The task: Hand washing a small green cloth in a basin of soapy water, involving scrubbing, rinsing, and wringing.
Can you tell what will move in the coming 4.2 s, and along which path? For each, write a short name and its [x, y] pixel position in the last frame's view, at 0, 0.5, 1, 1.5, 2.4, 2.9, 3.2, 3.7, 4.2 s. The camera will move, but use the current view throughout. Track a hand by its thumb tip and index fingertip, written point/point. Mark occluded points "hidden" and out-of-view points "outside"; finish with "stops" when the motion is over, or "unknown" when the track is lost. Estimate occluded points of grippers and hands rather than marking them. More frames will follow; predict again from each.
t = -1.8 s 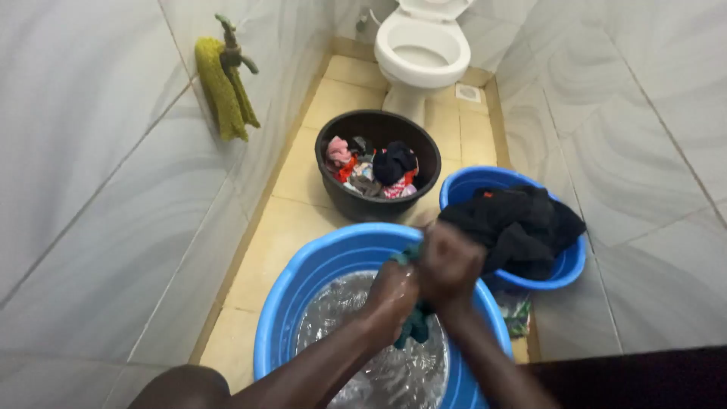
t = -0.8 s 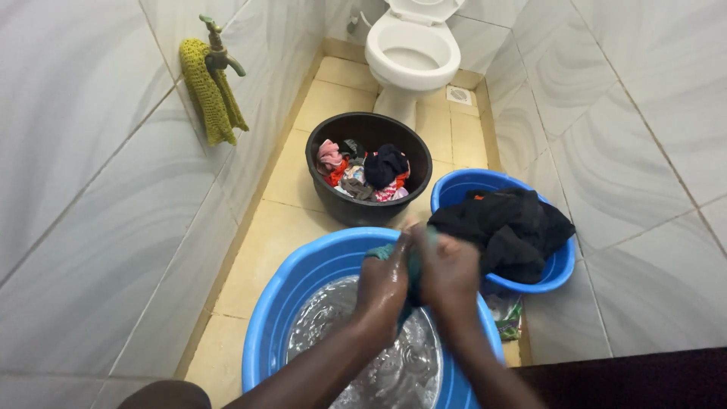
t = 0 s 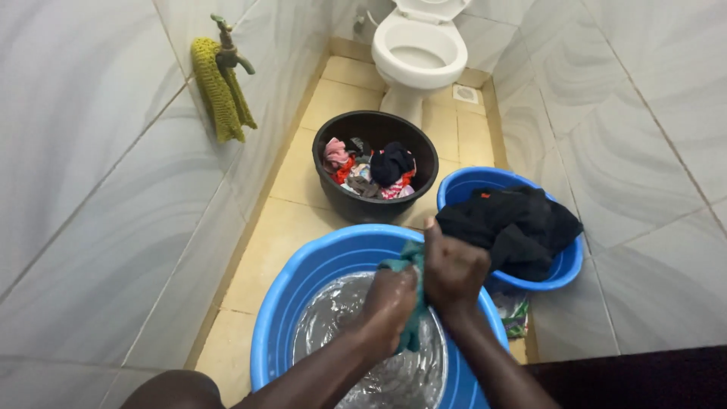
small green cloth: [417, 290] [404, 337] [409, 310] [428, 272] [448, 265] [417, 264] [397, 266] [409, 328] [423, 307]
left hand: [415, 264]/[421, 281] [413, 262]/[419, 287] [414, 252]/[412, 268] [431, 223]/[431, 255] [446, 253]/[427, 261] [416, 255]/[414, 268] [413, 265]/[424, 281] [418, 252]/[417, 282] [421, 269]/[420, 286]
right hand: [431, 223]/[431, 261] [435, 215]/[438, 259] [429, 217]/[425, 259] [438, 202]/[456, 244] [466, 204]/[465, 227] [390, 252]/[426, 292] [432, 217]/[440, 262] [434, 217]/[439, 262] [433, 217]/[447, 268]

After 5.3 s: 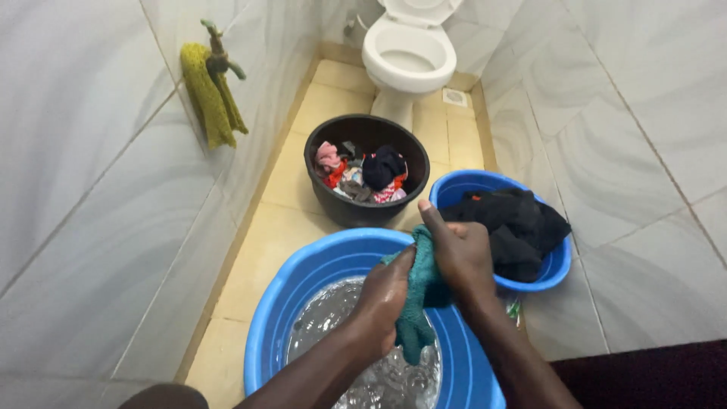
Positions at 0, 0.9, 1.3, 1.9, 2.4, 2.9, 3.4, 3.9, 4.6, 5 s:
small green cloth: [418, 286] [432, 265] [436, 275] [428, 337] [406, 348] [412, 334] [411, 277] [422, 266] [443, 272] [437, 279]
left hand: [416, 243]/[437, 266] [439, 265]/[428, 266] [443, 255]/[443, 262] [412, 258]/[410, 279] [405, 266]/[416, 280] [423, 259]/[404, 286] [417, 233]/[413, 259] [426, 263]/[410, 265] [448, 260]/[435, 279] [452, 224]/[437, 260]
right hand: [431, 196]/[450, 244] [455, 230]/[454, 247] [466, 217]/[459, 234] [411, 231]/[433, 274] [398, 244]/[406, 284] [424, 230]/[428, 270] [419, 222]/[415, 256] [439, 222]/[433, 237] [469, 219]/[466, 239] [458, 215]/[456, 235]

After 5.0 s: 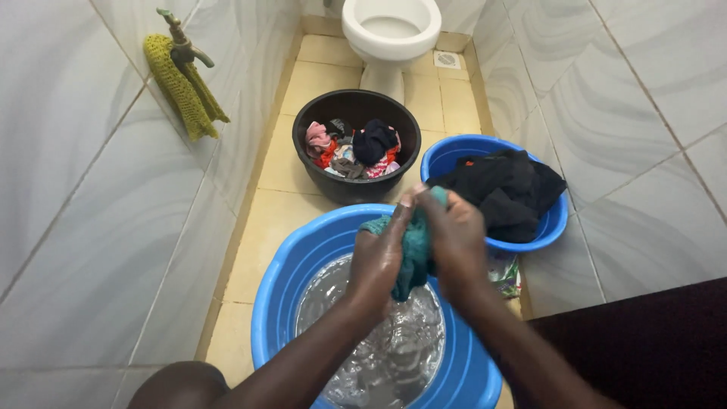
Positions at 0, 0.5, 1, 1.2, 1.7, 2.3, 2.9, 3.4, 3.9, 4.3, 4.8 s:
small green cloth: [415, 248] [407, 288] [393, 306] [400, 304] [406, 249] [418, 232] [410, 284] [390, 313] [391, 301] [397, 259] [407, 240]
left hand: [421, 193]/[416, 230] [405, 234]/[406, 247] [405, 235]/[410, 250] [399, 235]/[400, 241] [411, 190]/[406, 226] [410, 225]/[399, 243] [411, 226]/[415, 245] [387, 221]/[395, 238] [398, 226]/[406, 250] [419, 209]/[413, 239] [410, 220]/[402, 233]
right hand: [432, 183]/[432, 203] [407, 212]/[421, 226] [384, 210]/[391, 254] [400, 206]/[407, 243] [423, 173]/[433, 226] [425, 201]/[441, 198] [412, 175]/[425, 224] [383, 207]/[387, 255] [412, 187]/[414, 228] [417, 175]/[419, 227] [433, 214]/[448, 207]

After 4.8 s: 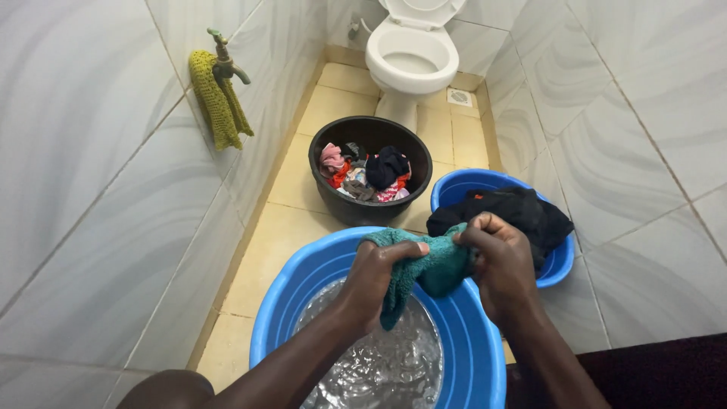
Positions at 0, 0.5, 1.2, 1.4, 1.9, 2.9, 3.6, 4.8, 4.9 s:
small green cloth: [425, 264] [432, 257] [416, 290] [417, 318] [378, 269] [418, 281] [436, 269] [405, 354] [414, 305]
left hand: [432, 244]/[420, 256] [437, 244]/[419, 251] [417, 257]/[420, 263] [410, 260]/[417, 276] [406, 265]/[409, 289] [408, 236]/[417, 248] [434, 248]/[437, 252] [403, 259]/[416, 279] [415, 258]/[429, 274]
right hand: [451, 240]/[466, 235] [458, 247]/[470, 227] [428, 232]/[424, 245] [387, 255]/[397, 285] [396, 252]/[399, 287] [420, 219]/[429, 224] [457, 250]/[461, 215] [396, 240]/[399, 278] [432, 208]/[442, 253]

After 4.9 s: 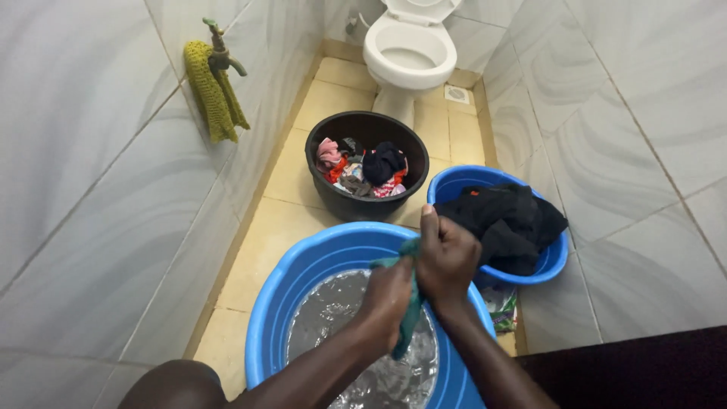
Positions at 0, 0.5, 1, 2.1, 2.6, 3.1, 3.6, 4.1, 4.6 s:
small green cloth: [411, 304] [423, 276] [431, 268] [412, 312] [379, 260] [411, 305] [419, 279] [430, 267] [430, 267]
left hand: [412, 257]/[426, 273] [435, 218]/[412, 238] [454, 250]/[432, 261] [415, 252]/[417, 272] [392, 248]/[395, 271] [418, 250]/[422, 268] [419, 230]/[421, 251] [426, 254]/[415, 250] [425, 260]/[420, 251]
right hand: [430, 208]/[439, 253] [424, 241]/[434, 272] [447, 224]/[451, 229] [416, 221]/[425, 263] [392, 237]/[399, 281] [405, 226]/[411, 267] [447, 196]/[471, 242] [456, 234]/[472, 231] [457, 243]/[453, 234]

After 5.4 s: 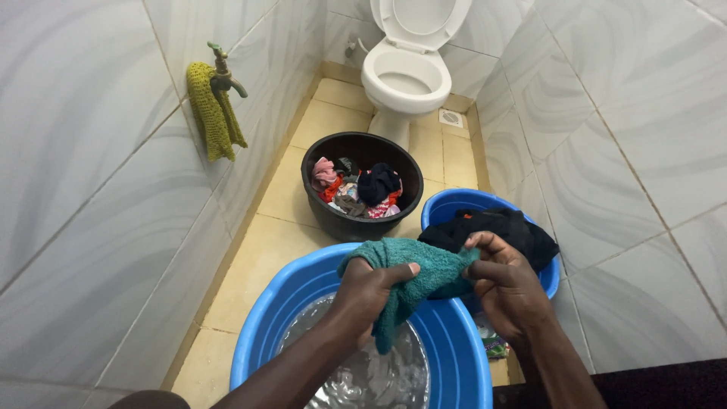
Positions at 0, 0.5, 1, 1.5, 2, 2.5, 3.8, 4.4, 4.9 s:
small green cloth: [418, 273] [413, 270] [411, 344] [394, 375] [419, 306] [423, 284] [392, 361] [435, 297] [437, 293]
left hand: [420, 265]/[415, 264] [424, 271]/[419, 263] [412, 298]/[407, 298] [398, 283]/[397, 298] [432, 273]/[437, 272] [422, 268]/[419, 271] [392, 281]/[389, 296] [440, 283]/[439, 276] [435, 285]/[428, 289]
right hand: [464, 274]/[471, 246] [448, 259]/[457, 239] [413, 238]/[426, 280] [382, 262]/[394, 308] [426, 238]/[425, 250] [458, 276]/[454, 248] [390, 251]/[401, 297] [445, 251]/[458, 248] [459, 249]/[472, 244]

